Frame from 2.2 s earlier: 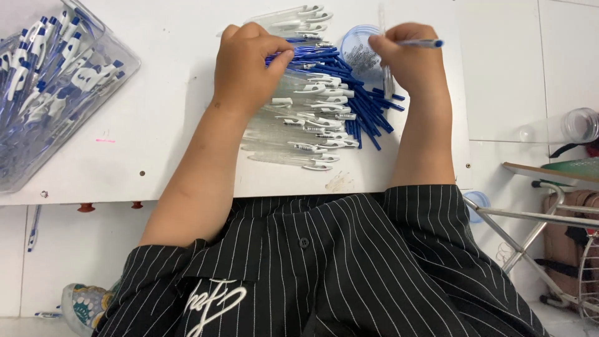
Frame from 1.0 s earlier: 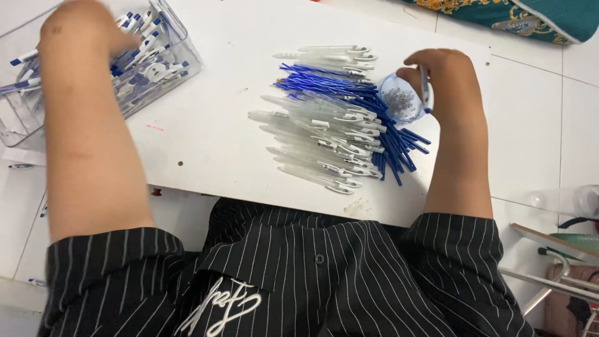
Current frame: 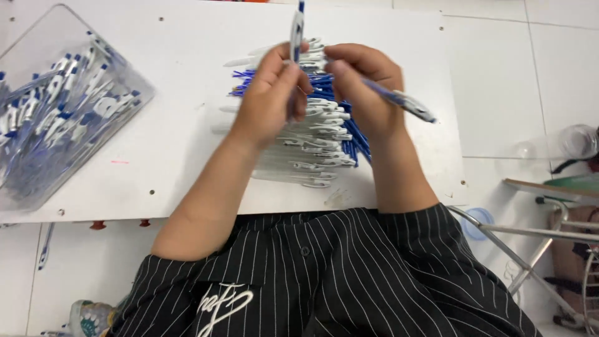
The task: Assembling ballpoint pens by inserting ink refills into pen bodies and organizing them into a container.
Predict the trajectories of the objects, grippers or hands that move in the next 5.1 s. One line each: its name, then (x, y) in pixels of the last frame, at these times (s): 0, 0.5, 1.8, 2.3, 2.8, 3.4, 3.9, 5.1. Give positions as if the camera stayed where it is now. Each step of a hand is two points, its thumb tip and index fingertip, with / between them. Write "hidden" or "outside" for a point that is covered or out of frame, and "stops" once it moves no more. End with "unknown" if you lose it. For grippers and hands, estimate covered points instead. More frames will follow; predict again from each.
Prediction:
blue and white ballpoint pen: (386, 92) (364, 89) (361, 91) (394, 97) (382, 74) (377, 91) (347, 98) (427, 63)
clear-barreled pen with white clip: (295, 58) (299, 83) (292, 103) (295, 102) (305, 116) (294, 111) (291, 93) (381, 53)
dark blue pen plunger: (301, 7) (303, 35) (315, 52) (315, 48) (334, 74) hidden hidden hidden
left hand: (293, 65)/(305, 47) (303, 86)/(306, 64) (296, 105)/(311, 62) (301, 113)/(313, 57) (306, 125)/(331, 72) (301, 112)/(318, 69) (266, 60)/(270, 62) (277, 70)/(281, 65)
right hand: (333, 66)/(327, 52) (317, 75)/(310, 70) (336, 62)/(303, 63) (360, 56)/(335, 51) (346, 57)/(341, 57) (347, 92)/(344, 86) (309, 98)/(310, 67) (394, 31)/(391, 50)

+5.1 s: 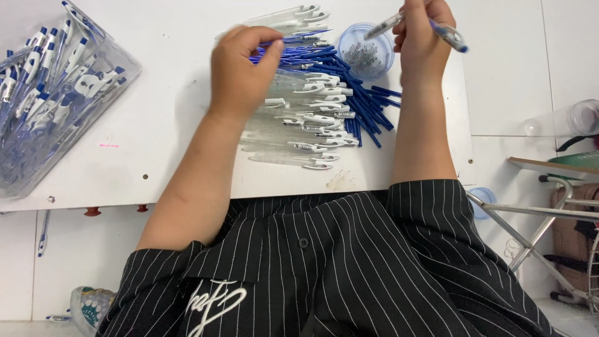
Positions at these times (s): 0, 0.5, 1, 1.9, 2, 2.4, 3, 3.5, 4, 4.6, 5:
blue and white ballpoint pen: (444, 33) (404, 33) (283, 20) (392, 42) (388, 45) (436, 37) (367, 75) (348, 80) (390, 59) (354, 88) (369, 65)
clear-barreled pen with white clip: (393, 22) (376, 16) outside hidden hidden hidden hidden hidden hidden hidden hidden
thin blue ink refill: (290, 37) (272, 42) hidden hidden hidden hidden hidden hidden hidden hidden hidden
clear-barreled pen with white clip: hidden hidden hidden hidden hidden hidden (299, 55) (294, 60) (299, 96) (293, 84) (302, 92)
dark blue pen plunger: hidden hidden hidden hidden hidden hidden (314, 6) (299, 4) (333, 47) (312, 24) (334, 35)
left hand: (278, 43)/(282, 37) (252, 42)/(261, 39) (234, 38)/(250, 33) (70, 63)/(53, 67) (71, 64)/(56, 67) (62, 32)/(65, 33) (301, 61)/(310, 24) (300, 62)/(303, 41) (302, 96)/(328, 52) (297, 80)/(305, 33) (304, 94)/(324, 40)
right hand: outside/(404, 18) (367, 1)/(380, 21) (286, 9)/(286, 2) (368, 27)/(369, 18) (367, 33)/(367, 25) (408, 6)/outside (322, 57)/(317, 39) (309, 60)/(302, 53) (343, 31)/(327, 33) (313, 60)/(296, 46) (333, 37)/(325, 33)

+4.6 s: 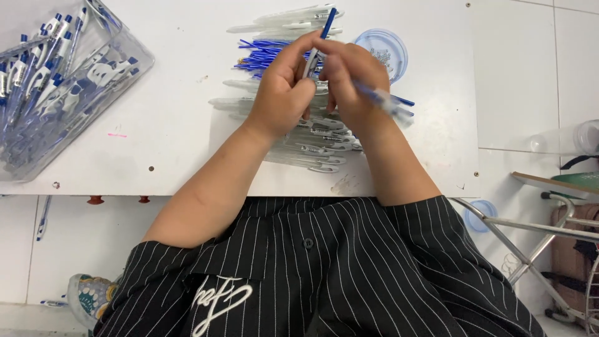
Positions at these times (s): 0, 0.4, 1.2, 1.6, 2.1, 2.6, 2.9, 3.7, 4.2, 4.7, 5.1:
blue and white ballpoint pen: (367, 91) (384, 69) (370, 85) (407, 62) (461, 57) (457, 49) (420, 54) (358, 32) (410, 53) (436, 54) (401, 75)
clear-barreled pen with white clip: (305, 82) (314, 91) (312, 70) (374, 33) (415, 22) (418, 31) (397, 28) (301, 12) hidden hidden hidden
dark blue pen plunger: (328, 23) (351, 35) hidden hidden hidden hidden hidden hidden hidden hidden hidden
thin blue ink refill: hidden hidden hidden (346, 44) (323, 50) (289, 34) (285, 48) hidden hidden hidden hidden
left hand: (309, 79)/(321, 31) (315, 93)/(340, 40) (297, 45)/(288, 40) (316, 56)/(321, 60) (311, 57)/(316, 59) (279, 37)/(284, 37) (271, 50)/(276, 49) unknown
right hand: (327, 59)/(311, 44) (350, 38)/(341, 33) (327, 76)/(328, 41) (380, 24)/(362, 32) (443, 6)/(416, 21) outside/(435, 30) (409, 6)/(408, 39) (329, 13)/(332, 3) (396, 38)/(386, 40) (404, 23)/(398, 32) (352, 47)/(346, 34)

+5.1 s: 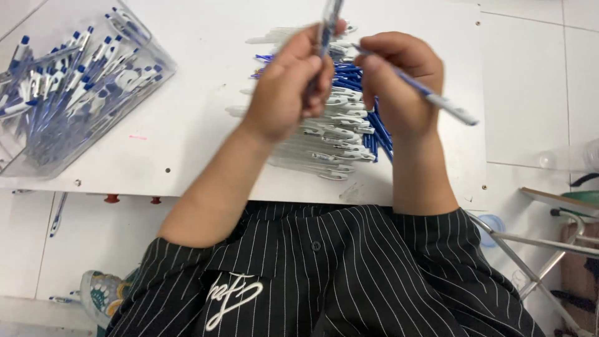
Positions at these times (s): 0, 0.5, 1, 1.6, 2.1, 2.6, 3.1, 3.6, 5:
blue and white ballpoint pen: (416, 86) (392, 86) (411, 79) (398, 83) (405, 96) (407, 79) (417, 76) (404, 88) (442, 66)
clear-barreled pen with white clip: (323, 45) (332, 62) (322, 106) (319, 97) (323, 96) (329, 100) (326, 110) (325, 92) (326, 95)
dark blue pen plunger: hidden hidden (358, 58) (352, 36) (350, 36) (364, 49) (364, 63) (354, 48) (393, 67)
left hand: (314, 55)/(341, 21) (334, 75)/(341, 56) (325, 109)/(359, 59) (322, 102)/(343, 52) (323, 103)/(343, 48) (328, 107)/(353, 53) (342, 91)/(357, 65) (333, 87)/(346, 56) (334, 87)/(354, 61)
right hand: (369, 59)/(364, 46) (344, 68)/(342, 58) (362, 55)/(346, 57) (355, 59)/(334, 48) (362, 67)/(343, 50) (382, 43)/(366, 36) (375, 47)/(363, 54) (378, 55)/(344, 41) (397, 48)/(398, 50)

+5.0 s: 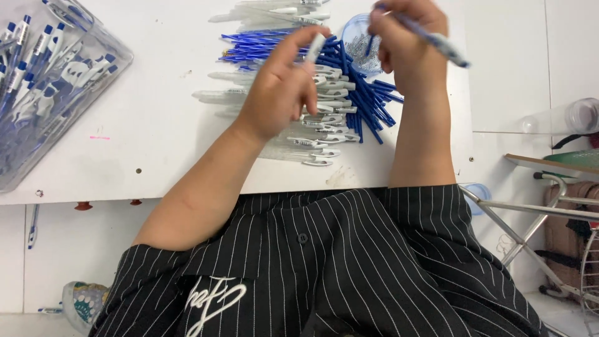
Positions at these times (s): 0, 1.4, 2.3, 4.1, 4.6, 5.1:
blue and white ballpoint pen: (423, 34) (431, 49) (403, 52) (324, 25) (371, 32) (448, 43)
clear-barreled pen with white clip: (301, 75) (377, 14) (351, 43) hidden hidden hidden
thin blue ink refill: hidden (315, 54) (300, 55) hidden hidden hidden
left hand: (309, 65)/(328, 35) (312, 60)/(313, 64) (305, 56)/(306, 59) (188, 9)/(195, 2) unknown
right hand: (373, 17)/(375, 19) (389, 2)/(375, 12) (344, 27)/(345, 45) outside (363, 16)/(359, 14) outside

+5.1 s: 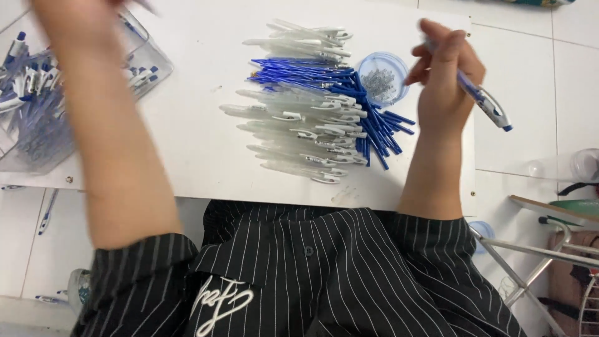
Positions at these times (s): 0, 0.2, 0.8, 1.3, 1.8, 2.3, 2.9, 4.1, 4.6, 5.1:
blue and white ballpoint pen: (470, 86) (426, 102) (391, 99) (411, 91) (425, 80) (391, 103) (433, 86) (417, 89) (418, 97) (462, 87)
clear-barreled pen with white clip: (140, 4) (292, 54) (328, 79) (326, 103) (320, 113) (315, 109) (329, 115) (374, 66) (386, 75) (412, 63)
dark blue pen plunger: hidden hidden (347, 29) (353, 50) (366, 63) (348, 49) (382, 60) hidden hidden hidden
thin blue ink refill: hidden hidden hidden hidden hidden hidden hidden (361, 69) (368, 83) (346, 90)
left hand: outside (281, 37)/(306, 30) (325, 73)/(343, 64) (335, 95)/(347, 54) (334, 101)/(360, 74) (330, 92)/(345, 60) (340, 117)/(366, 72) (326, 70)/(325, 78) (338, 87)/(347, 90) (340, 93)/(342, 95)
right hand: (451, 36)/(421, 26) (387, 57)/(380, 41) (347, 75)/(346, 74) (384, 59)/(361, 48) (394, 48)/(376, 49) (348, 74)/(333, 64) (394, 48)/(389, 54) (402, 53)/(380, 58) (404, 63)/(385, 64) (457, 41)/(425, 48)

